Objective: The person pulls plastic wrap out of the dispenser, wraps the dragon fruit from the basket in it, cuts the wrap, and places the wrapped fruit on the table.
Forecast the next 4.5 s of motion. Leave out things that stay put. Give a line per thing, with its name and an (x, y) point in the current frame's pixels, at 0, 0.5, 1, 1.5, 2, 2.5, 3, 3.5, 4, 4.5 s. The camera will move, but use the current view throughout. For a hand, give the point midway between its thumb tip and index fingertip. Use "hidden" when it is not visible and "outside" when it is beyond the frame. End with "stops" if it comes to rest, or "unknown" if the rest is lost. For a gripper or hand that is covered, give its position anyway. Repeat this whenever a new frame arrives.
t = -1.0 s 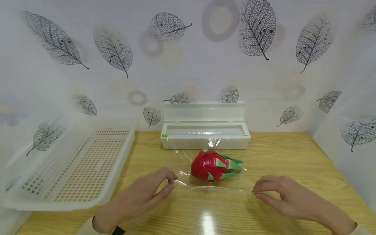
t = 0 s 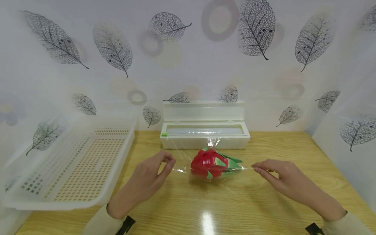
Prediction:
left hand: (173, 163) (173, 159) (172, 158) (170, 158) (169, 160) (168, 158) (170, 155) (171, 168) (168, 167) (170, 154)
right hand: (254, 171) (256, 166) (256, 169) (261, 168) (264, 166) (262, 161) (256, 155) (263, 163) (263, 162) (255, 152)

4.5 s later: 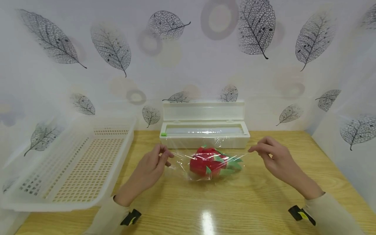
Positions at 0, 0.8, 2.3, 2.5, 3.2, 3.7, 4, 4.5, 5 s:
left hand: (169, 154) (174, 154) (176, 151) (176, 152) (180, 148) (182, 142) (181, 141) stops
right hand: (254, 152) (239, 151) (239, 143) (236, 146) (229, 147) (239, 142) (240, 158) (232, 170) (228, 170)

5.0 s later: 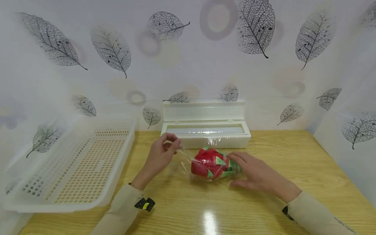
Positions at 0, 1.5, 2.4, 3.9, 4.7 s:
left hand: (179, 141) (187, 168) (197, 164) (204, 152) (200, 142)
right hand: (229, 170) (228, 168) (228, 168) (228, 167) (227, 161)

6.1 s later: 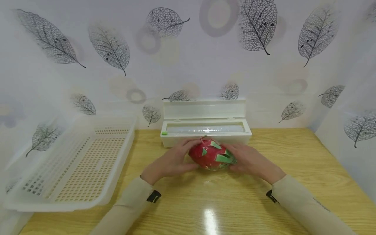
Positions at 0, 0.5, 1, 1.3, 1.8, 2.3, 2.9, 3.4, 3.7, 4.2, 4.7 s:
red dragon fruit: (211, 155) (213, 159) (212, 158) (212, 157) (213, 159) (212, 164) stops
clear plastic wrap sheet: (210, 154) (211, 157) (211, 156) (210, 156) (211, 157) (209, 159) (207, 161) stops
left hand: (200, 155) (202, 157) (200, 153) (198, 152) (193, 150) (191, 153) (167, 134) stops
right hand: (225, 157) (227, 161) (225, 160) (225, 163) (229, 162) (231, 163) (236, 154) (214, 139) (194, 135) (177, 133) (171, 136)

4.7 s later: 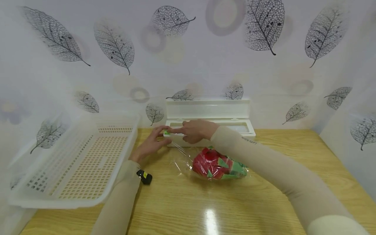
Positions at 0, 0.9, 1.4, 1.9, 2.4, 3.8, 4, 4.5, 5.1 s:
green slide cutter: (167, 132) (170, 133) (170, 133) (171, 134) (172, 133) (177, 134) stops

